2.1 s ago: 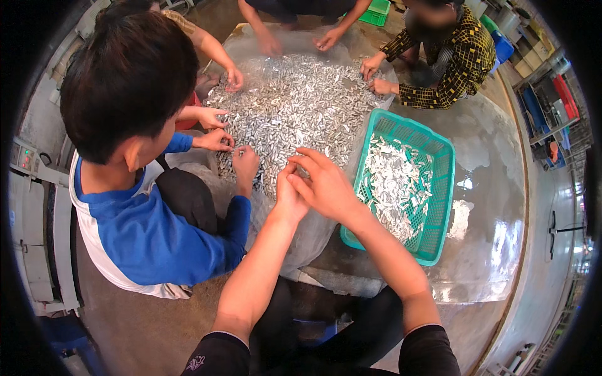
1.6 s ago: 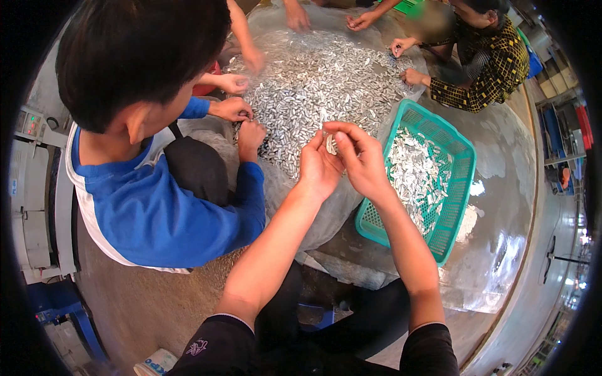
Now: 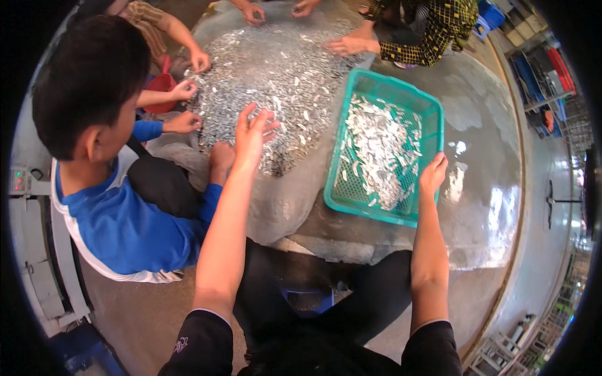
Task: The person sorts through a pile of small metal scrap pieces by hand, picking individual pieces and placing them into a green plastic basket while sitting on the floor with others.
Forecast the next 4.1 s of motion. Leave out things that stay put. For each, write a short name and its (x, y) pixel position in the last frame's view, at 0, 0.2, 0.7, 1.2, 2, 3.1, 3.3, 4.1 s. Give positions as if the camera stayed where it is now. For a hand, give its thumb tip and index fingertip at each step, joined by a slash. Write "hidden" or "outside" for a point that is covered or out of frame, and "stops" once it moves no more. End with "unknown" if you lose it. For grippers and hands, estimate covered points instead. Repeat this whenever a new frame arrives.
left hand: (263, 109)/(258, 106) (266, 146)/(251, 127) (284, 184)/(295, 167) (287, 180)/(300, 164) (259, 141)/(258, 133) (263, 160)/(262, 155) (268, 157)/(267, 150) (281, 152)/(275, 151)
right hand: (437, 151)/(437, 150) (368, 126)/(376, 114) (279, 97)/(294, 69) (269, 134)/(275, 115) (302, 130)/(291, 120) (313, 145)/(307, 141) (302, 153)/(298, 152) (299, 146)/(302, 145)

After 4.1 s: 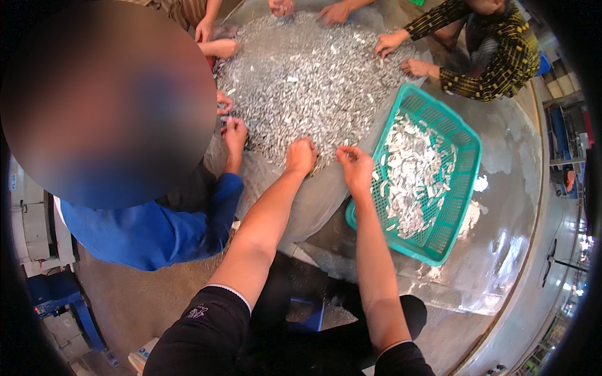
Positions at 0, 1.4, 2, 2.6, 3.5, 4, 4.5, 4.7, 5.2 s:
handful of small metal pieces: hidden hidden hidden hidden (322, 215) (318, 208) (315, 205) stops
left hand: (316, 152)/(310, 149) (290, 213)/(300, 220) (307, 189)/(303, 177) (324, 222)/(323, 224) (322, 203)/(331, 200) (314, 194)/(321, 191) (308, 192)/(317, 188) (309, 194)/(318, 190) (305, 190)/(315, 192)
right hand: (339, 151)/(342, 151) (306, 151)/(312, 122) (327, 171)/(320, 154) (315, 208)/(320, 204) (348, 141)/(348, 130) (329, 143)/(331, 138) (336, 150)/(340, 139) (334, 160)/(336, 153) (326, 156)/(336, 155)

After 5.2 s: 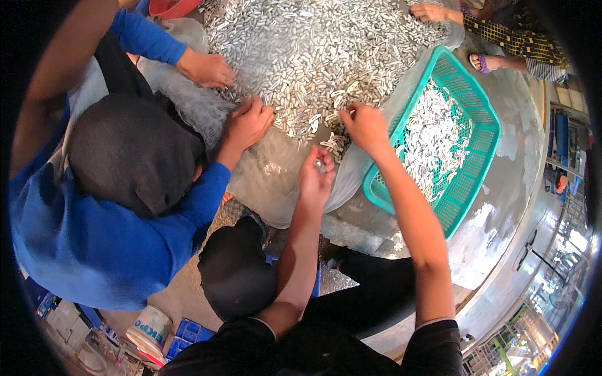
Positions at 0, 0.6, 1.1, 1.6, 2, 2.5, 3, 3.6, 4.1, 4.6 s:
handful of small metal pieces: (320, 165) (319, 159) (316, 169) (319, 161) (320, 169) (325, 165) (336, 153) (337, 155) (340, 154) (329, 151)
left hand: (312, 148)/(323, 151) (304, 143)/(321, 139) (304, 152)/(313, 155) (306, 146)/(320, 145) (311, 150)/(319, 154) (313, 149)/(327, 147) (315, 138)/(336, 131) (322, 140)/(340, 132) (328, 140)/(344, 134) (315, 138)/(331, 131)
right hand: (341, 112)/(351, 112) (333, 149)/(338, 143) (338, 119)/(337, 116) (340, 134)/(340, 117) (363, 116)/(359, 109) (359, 114)/(355, 107) (353, 141)/(342, 136) (348, 142)/(345, 124) (358, 152)/(349, 140) (340, 168)/(349, 159)

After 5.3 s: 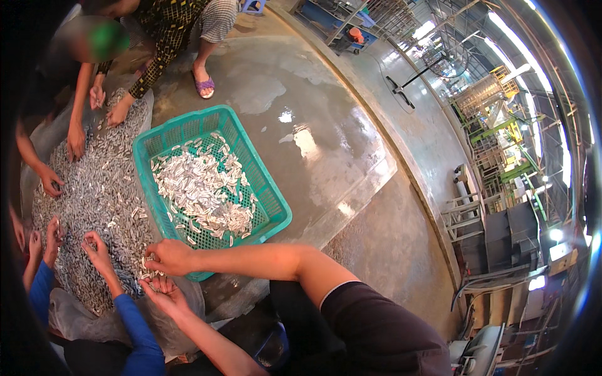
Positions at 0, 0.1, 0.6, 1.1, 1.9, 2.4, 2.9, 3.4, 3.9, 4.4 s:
handful of small metal pieces: (161, 286) (157, 285) (160, 191) (176, 199) hidden hidden hidden hidden hidden hidden
left hand: (140, 281)/(148, 278) (136, 277)/(144, 274) (163, 188)/(157, 171) (182, 201)/(180, 181) (188, 189)/(191, 179) (151, 238)/(146, 233) (186, 302)/(180, 294) (178, 304)/(173, 293) (180, 299)/(176, 290) (145, 273)/(135, 264)
right hand: (151, 269)/(152, 260) (144, 253)/(148, 247) (195, 162)/(178, 183) (185, 189)/(181, 190) (198, 193)/(197, 193) (198, 198)/(196, 187) (130, 236)/(127, 197) (142, 256)/(133, 236) (126, 243)/(123, 239) (153, 248)/(151, 239)

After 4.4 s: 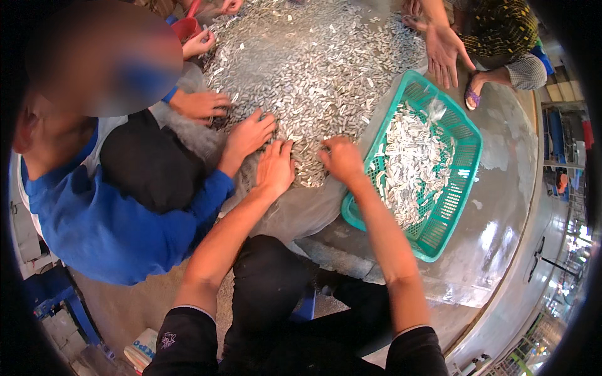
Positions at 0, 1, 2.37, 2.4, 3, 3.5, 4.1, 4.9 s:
handful of small metal pieces: hidden hidden hidden hidden (269, 154) (283, 143) (274, 151) (278, 155)
left hand: (290, 160)/(291, 145) (283, 140)/(288, 143) (290, 146)/(280, 142) (289, 146)/(280, 141) (275, 141)/(279, 144) (296, 145)/(287, 143) (280, 134)/(282, 142) (284, 144)/(288, 144)
right hand: (321, 152)/(325, 144) (304, 156)/(306, 153) (305, 151)/(317, 151) (303, 152)/(316, 152) (306, 148)/(316, 145) (311, 142)/(322, 149) (322, 136)/(318, 140) (316, 143)/(317, 143)

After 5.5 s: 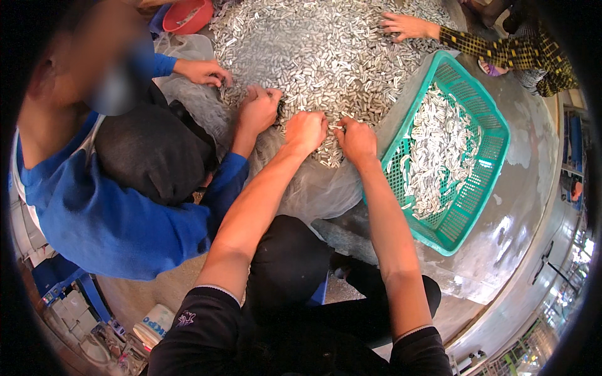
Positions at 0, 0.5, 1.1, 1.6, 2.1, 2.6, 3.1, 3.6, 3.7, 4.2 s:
left hand: (329, 126)/(324, 120) (333, 98)/(345, 107) (465, 125)/(452, 123) (334, 206)/(336, 189) (333, 221)/(336, 204) (333, 221)/(337, 202) (334, 151)/(332, 142) (318, 122)/(314, 115) (321, 115)/(317, 107) (342, 114)/(341, 109)
right hand: (333, 132)/(343, 127) (400, 113)/(388, 119) (479, 153)/(460, 147) (356, 147)/(363, 118) (329, 151)/(342, 120) (355, 110)/(346, 92) (370, 117)/(364, 108) (358, 118)/(360, 110) (360, 122)/(361, 118) (357, 123)/(365, 116)

